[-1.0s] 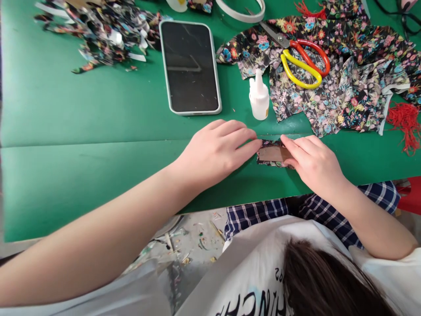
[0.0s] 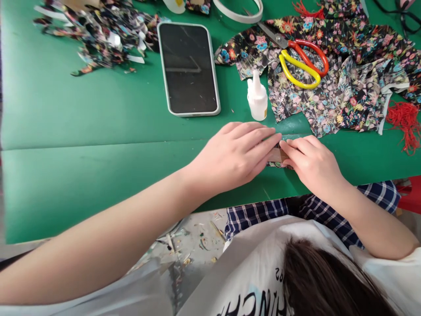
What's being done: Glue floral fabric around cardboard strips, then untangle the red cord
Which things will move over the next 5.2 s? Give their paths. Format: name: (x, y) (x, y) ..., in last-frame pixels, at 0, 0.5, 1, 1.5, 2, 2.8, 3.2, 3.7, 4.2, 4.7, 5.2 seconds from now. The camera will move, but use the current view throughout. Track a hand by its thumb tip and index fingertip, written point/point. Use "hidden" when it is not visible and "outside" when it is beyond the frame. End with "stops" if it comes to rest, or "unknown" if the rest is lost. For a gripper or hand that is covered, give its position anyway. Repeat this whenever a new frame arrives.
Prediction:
cardboard strip with floral fabric: (277, 154) (277, 155) (276, 154) (277, 155) (276, 154) (281, 154) (282, 156) (285, 154) (292, 156) (293, 155) (287, 155)
left hand: (268, 155)/(280, 142) (266, 161)/(270, 148) (267, 173)/(270, 152) (266, 145)/(271, 141) (262, 149)/(267, 143) (277, 145)/(281, 137) (274, 161)/(287, 149) (279, 189)/(287, 159) (286, 171)/(289, 153) (283, 168)/(295, 158) (269, 156)/(275, 144)
right hand: (287, 157)/(279, 144) (286, 157)/(279, 144) (287, 158)/(280, 144) (286, 157)/(281, 138) (286, 157)/(281, 143) (284, 158)/(280, 142) (285, 158)/(284, 150) (287, 157)/(283, 147) (301, 159)/(301, 137) (297, 159)/(296, 143) (298, 166)/(296, 140)

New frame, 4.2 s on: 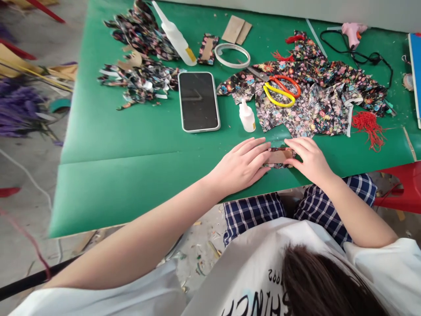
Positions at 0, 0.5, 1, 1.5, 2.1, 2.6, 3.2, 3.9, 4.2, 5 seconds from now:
cardboard strip with floral fabric: (276, 158) (278, 158) (272, 158) (267, 159) (264, 157) (268, 158) (273, 158) (281, 163) (267, 162) (261, 160)
left hand: (271, 169)/(273, 156) (270, 168)/(279, 160) (257, 159)/(261, 149) (245, 165)/(248, 149) (259, 171)/(258, 142) (264, 163)/(267, 155) (267, 168)/(267, 164) (281, 191)/(287, 188) (261, 178)/(261, 176) (289, 180)/(288, 166)
right hand: (285, 160)/(282, 143) (282, 162)/(280, 148) (282, 166)/(279, 145) (280, 163)/(275, 151) (277, 155)/(269, 146) (273, 160)/(265, 146) (276, 159)/(271, 144) (292, 173)/(288, 156) (283, 175)/(276, 161) (252, 132)/(252, 93)

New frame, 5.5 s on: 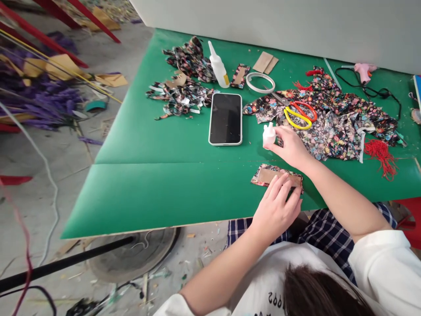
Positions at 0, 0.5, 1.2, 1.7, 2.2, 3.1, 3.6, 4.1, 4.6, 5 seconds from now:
cardboard strip with floral fabric: (274, 177) (275, 178) (275, 177) (274, 177) (273, 177) (272, 174) (274, 176) (274, 177) (276, 176) (282, 175)
small glue bottle with yellow label: (269, 136) (320, 151) (315, 163) (314, 167) (314, 167) (314, 156) (320, 157) (320, 159) (315, 159) (323, 157)
left hand: (298, 199)/(300, 190) (295, 198)/(298, 188) (295, 196)/(297, 187) (294, 196)/(297, 186) (293, 196)/(299, 186) (297, 186)/(296, 170) (296, 201)/(300, 192) (299, 198)/(302, 188) (303, 199)/(305, 187) (311, 199)/(310, 185)
right hand: (264, 146)/(265, 135) (316, 160)/(315, 145) (306, 161)/(308, 162) (301, 172)/(305, 166) (299, 171)/(307, 169) (322, 136)/(308, 155) (318, 150)/(314, 154) (309, 156)/(316, 152) (319, 154)/(310, 151) (316, 157)/(315, 152)

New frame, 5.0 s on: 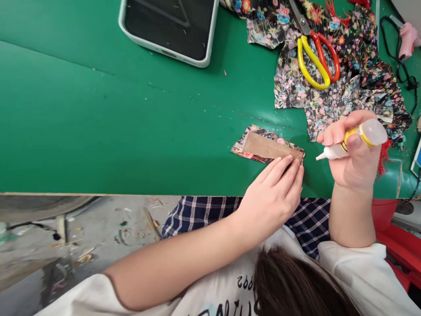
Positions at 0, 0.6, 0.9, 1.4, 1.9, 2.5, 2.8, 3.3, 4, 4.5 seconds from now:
small glue bottle with yellow label: (355, 141) (341, 147) (338, 145) (336, 145) (328, 141) (318, 135) (307, 131) (293, 123) (264, 106) (258, 107)
left hand: (300, 189)/(303, 171) (290, 186)/(299, 171) stops
right hand: (349, 137)/(341, 130) (355, 136)/(325, 144) (358, 134)/(324, 142) (352, 132)/(325, 141) (340, 127)/(316, 137) (316, 119)/(303, 134) (296, 119)/(295, 136) (267, 109)/(282, 128) (218, 95)/(255, 119) (209, 102)/(256, 123)

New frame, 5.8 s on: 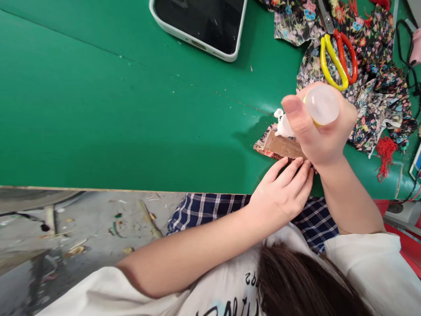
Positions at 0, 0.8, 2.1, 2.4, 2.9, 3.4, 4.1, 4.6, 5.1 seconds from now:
small glue bottle with yellow label: (312, 111) (318, 108) (305, 124) (311, 119) (309, 115) (328, 125) (313, 119) (310, 116) (322, 126)
right hand: (278, 96)/(290, 122) (298, 95)/(300, 122) (274, 118)/(283, 123) (284, 109)/(290, 122) (280, 115)/(285, 122) (303, 121)/(301, 128) (287, 127)/(287, 119) (302, 126)/(289, 117) (305, 130)/(304, 124)

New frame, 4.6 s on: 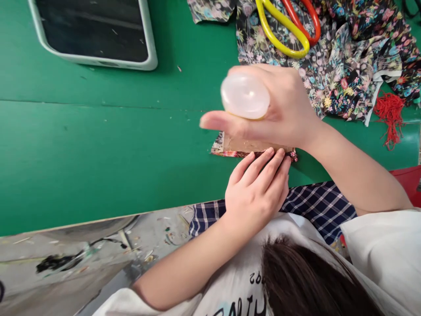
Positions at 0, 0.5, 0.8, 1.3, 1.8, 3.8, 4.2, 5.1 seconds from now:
small glue bottle with yellow label: (245, 98) (269, 106) (304, 111) (324, 120) (316, 120) (230, 97) (258, 99) (234, 96)
right hand: (194, 117)/(237, 106) (220, 120)/(258, 109) (269, 130)/(283, 124) (288, 131)/(296, 127) (287, 133)/(289, 124) (163, 126)/(206, 100) (196, 122)/(244, 111) unknown

